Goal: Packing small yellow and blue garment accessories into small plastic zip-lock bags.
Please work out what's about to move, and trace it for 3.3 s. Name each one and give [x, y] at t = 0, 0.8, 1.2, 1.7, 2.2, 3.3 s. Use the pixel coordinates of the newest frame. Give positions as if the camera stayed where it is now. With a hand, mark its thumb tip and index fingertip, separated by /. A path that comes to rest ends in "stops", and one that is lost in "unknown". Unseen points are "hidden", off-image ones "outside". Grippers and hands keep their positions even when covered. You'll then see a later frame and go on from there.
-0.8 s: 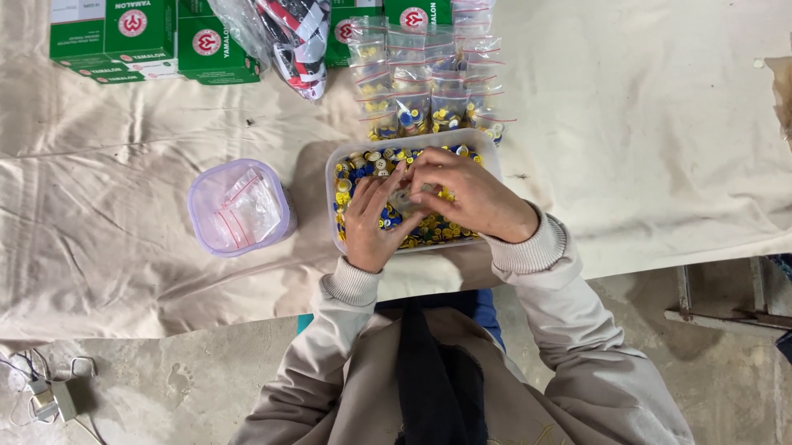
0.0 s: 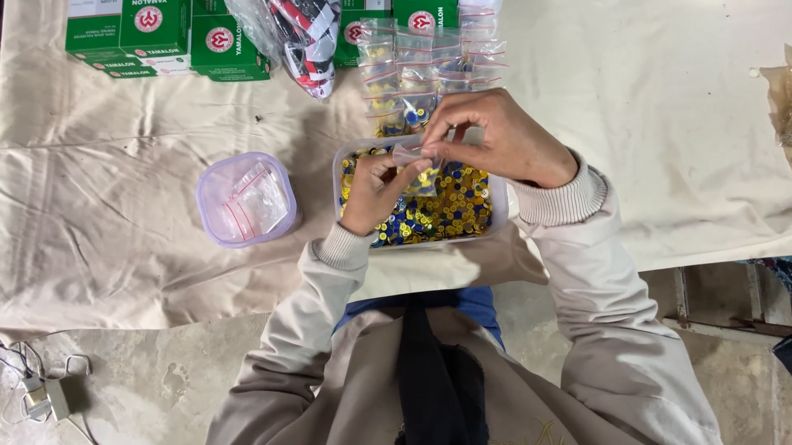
small zip-lock bag filled with yellow and blue buttons: [418, 171] [424, 112] stops
empty clear zip-lock bag: hidden hidden hidden [247, 197] [409, 229] [408, 237]
left hand: [428, 158]/[434, 163] [325, 100]/[317, 74] [244, 192]/[230, 170] [224, 197]/[217, 199] [410, 234]/[388, 256] [396, 245]/[403, 230]
right hand: [424, 150]/[422, 149] [425, 114]/[421, 110] [422, 108]/[419, 97] [490, 193]/[491, 188] [408, 248]/[419, 243] [422, 240]/[407, 238]

